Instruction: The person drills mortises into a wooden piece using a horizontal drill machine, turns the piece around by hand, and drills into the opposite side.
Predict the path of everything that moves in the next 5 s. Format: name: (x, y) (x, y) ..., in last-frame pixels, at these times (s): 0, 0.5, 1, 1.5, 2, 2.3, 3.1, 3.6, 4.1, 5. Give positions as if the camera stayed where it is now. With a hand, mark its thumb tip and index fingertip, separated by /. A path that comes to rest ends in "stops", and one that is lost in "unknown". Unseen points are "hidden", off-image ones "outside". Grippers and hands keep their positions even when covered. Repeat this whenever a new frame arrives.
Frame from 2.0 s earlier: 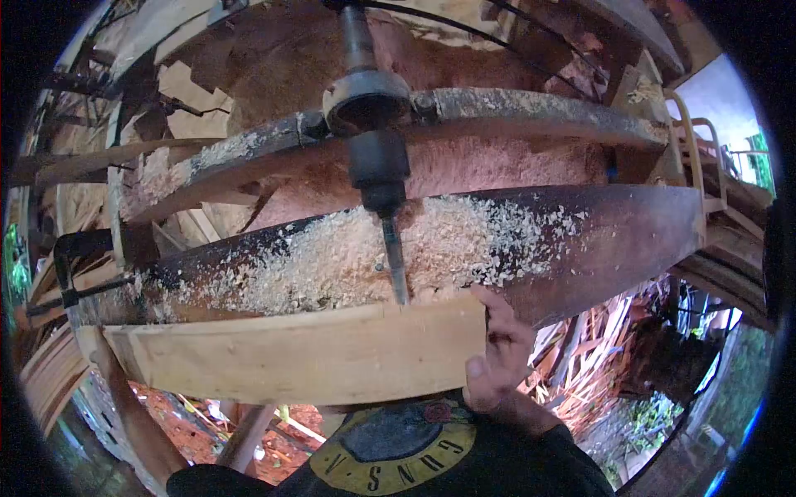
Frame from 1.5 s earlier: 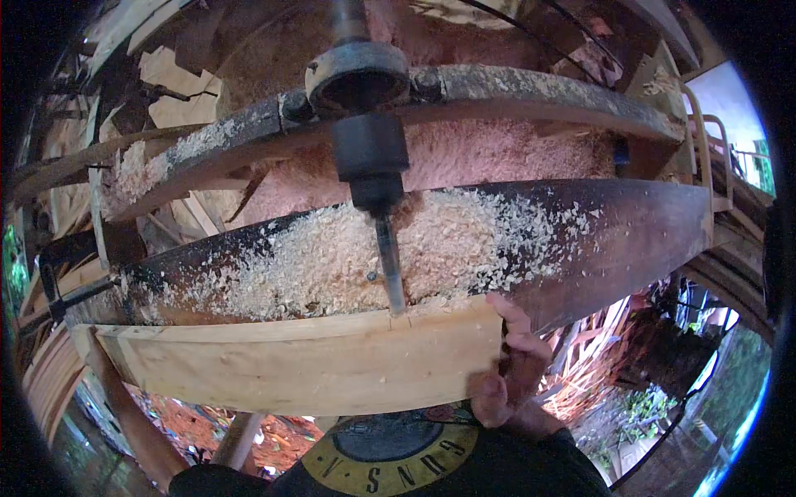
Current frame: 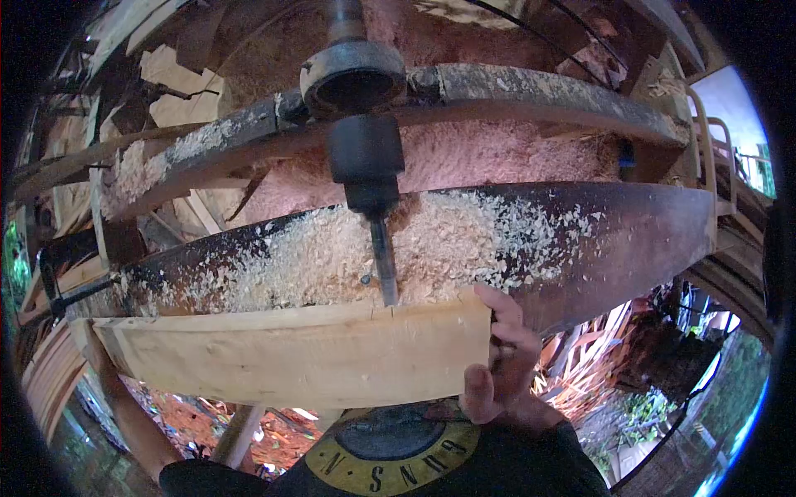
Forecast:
long pale wooden plank: (296, 358) (295, 348) (292, 332) (289, 356) (285, 330) (285, 326) (282, 352) (282, 326) (280, 349) (276, 333)
right hand: (474, 368)/(504, 324) (474, 363)/(506, 313) (472, 340)/(504, 290) (475, 367)/(501, 323) (476, 338)/(500, 292) (474, 344)/(495, 301) (468, 368)/(493, 325) (468, 349)/(492, 301) (461, 371)/(484, 328) (465, 358)/(486, 311)

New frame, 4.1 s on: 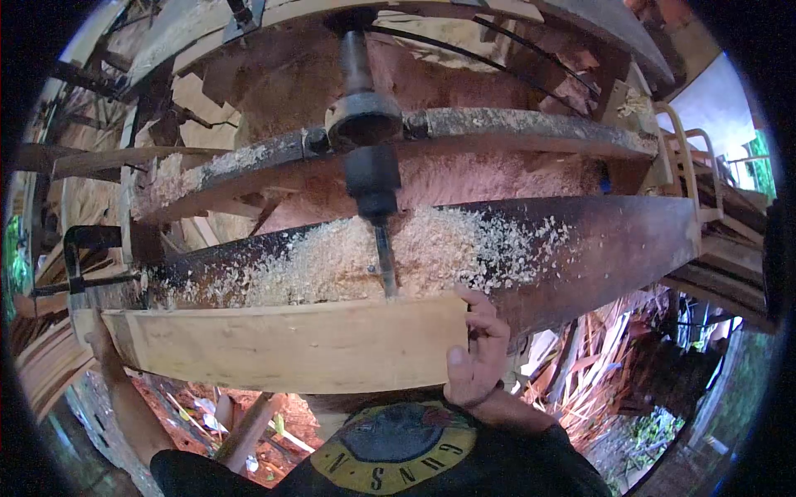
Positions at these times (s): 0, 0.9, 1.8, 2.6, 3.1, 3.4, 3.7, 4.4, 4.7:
long pale wooden plank: (289, 349) (287, 335) (280, 333) (273, 336) (275, 343) (278, 344) (277, 351) (270, 343) (269, 343)
left hand: (99, 305)/(91, 317) (99, 303)/(90, 315) (97, 297)/(87, 309) (88, 291)/(78, 303) (92, 288)/(78, 299) (92, 288)/(81, 300) (90, 289)/(80, 301) (88, 285)/(78, 296) (88, 283)/(79, 294)
right hand: (450, 346)/(467, 309) (452, 333)/(468, 295) (438, 329)/(452, 294) (425, 337)/(441, 304) (426, 345)/(447, 309) (434, 343)/(453, 302) (430, 361)/(451, 321) (423, 341)/(443, 304) (420, 344)/(440, 310)

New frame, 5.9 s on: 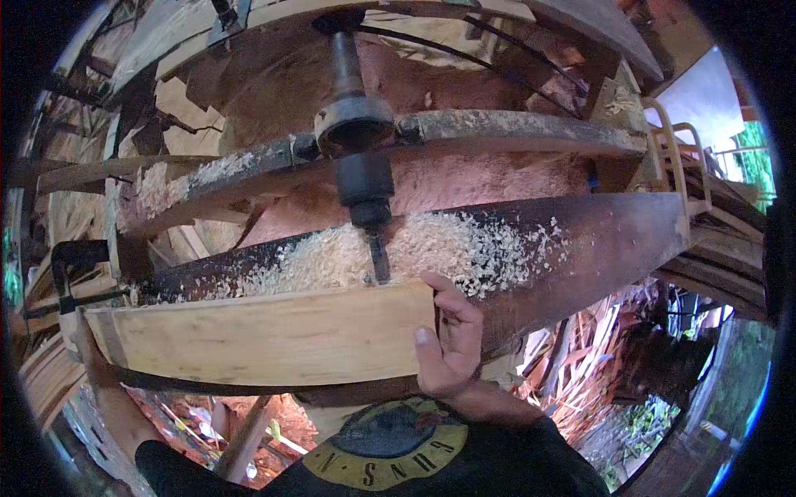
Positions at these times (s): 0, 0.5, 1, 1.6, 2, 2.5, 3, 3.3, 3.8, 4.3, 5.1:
long pale wooden plank: (266, 340) (289, 346) (273, 352) (285, 352) (281, 355) (269, 357) (288, 355) (293, 359) (274, 372) (290, 368) (273, 375)
left hand: (82, 305)/(77, 313) (84, 313)/(83, 319) (77, 310)/(76, 315) (75, 304)/(76, 308) (77, 311)/(79, 315) (77, 317)/(78, 319) (75, 316)/(77, 318) (76, 319)/(78, 322) (78, 326)/(80, 327) stops
right hand: (419, 330)/(438, 299) (467, 320)/(481, 284) (437, 326)/(443, 306) (462, 311)/(470, 297) (461, 306)/(464, 296) (412, 313)/(415, 303) (471, 306)/(474, 288) (445, 369)/(443, 363) (381, 389)/(372, 376) (418, 372)/(404, 359) (390, 380)/(378, 374)

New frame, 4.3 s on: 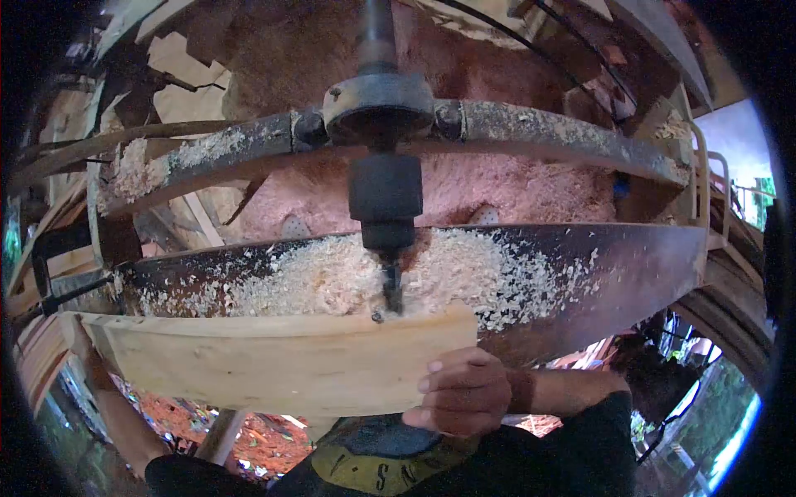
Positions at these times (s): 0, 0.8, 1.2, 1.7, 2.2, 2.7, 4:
long pale wooden plank: (282, 365) (263, 369) (291, 364) (260, 360) (286, 361) (259, 357) (251, 351)
right hand: (421, 417)/(409, 411) (391, 425)/(379, 421) (450, 416)/(436, 408) (388, 413)/(380, 416) (431, 411)/(429, 405) (376, 412)/(377, 411) (379, 416)/(377, 413)

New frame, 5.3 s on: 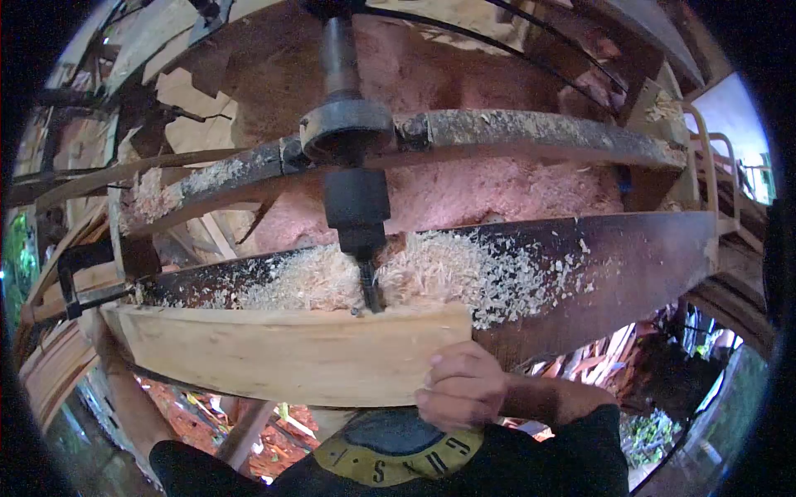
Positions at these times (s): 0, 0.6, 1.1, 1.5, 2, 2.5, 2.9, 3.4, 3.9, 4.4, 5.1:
long pale wooden plank: (287, 357) (266, 360) (288, 354) (283, 359) (265, 355) (251, 371) (247, 368) (264, 393) (254, 394) (268, 481) (239, 458)
left hand: (94, 305)/(89, 303) (94, 310)/(90, 305) (95, 312)/(90, 307) (96, 312)/(92, 306) (97, 313)/(93, 305) (119, 329)/(114, 312) (107, 319)/(107, 305) (111, 348)/(108, 341) (105, 359)/(99, 356) (427, 487)/(435, 483) (348, 473)/(350, 479)
right hand: (418, 401)/(417, 399) (363, 406)/(359, 406) (423, 401)/(420, 399) (393, 402)/(388, 405) (389, 415)/(382, 417) (442, 440)/(459, 435) (430, 430)/(434, 386) (425, 456)/(438, 429) (420, 447)/(433, 420) (431, 445)/(437, 423) (434, 437)/(437, 418)

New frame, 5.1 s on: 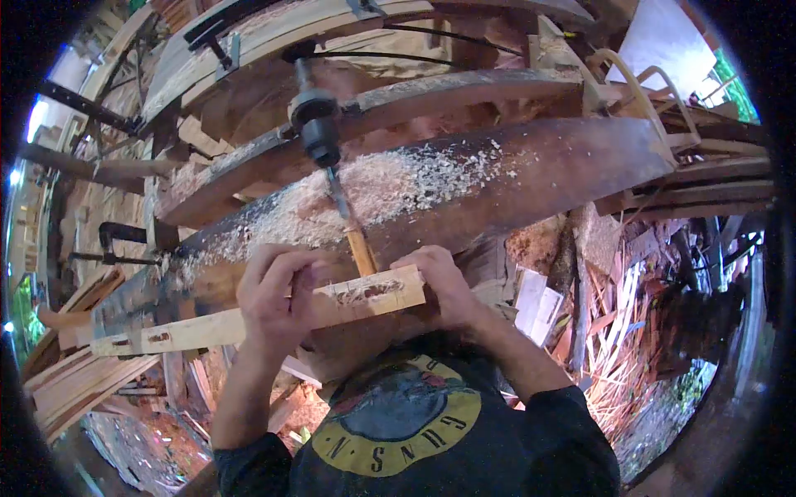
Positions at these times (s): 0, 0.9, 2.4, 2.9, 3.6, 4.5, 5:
long pale wooden plank: (230, 327) (244, 323) (202, 344) (131, 394) (104, 323) (107, 318) (125, 278)
left hand: (314, 266)/(312, 260) (326, 300)/(337, 290) (203, 344)/(212, 334) (127, 381)/(129, 359) (147, 362)/(137, 350) (96, 306)/(101, 302) (102, 287)/(105, 278)
right hand: (410, 303)/(400, 267) (401, 313)/(399, 267) (395, 383)/(390, 341) (220, 486)/(173, 484) (173, 383)/(147, 376) (140, 343)/(111, 330) (177, 381)/(154, 378)

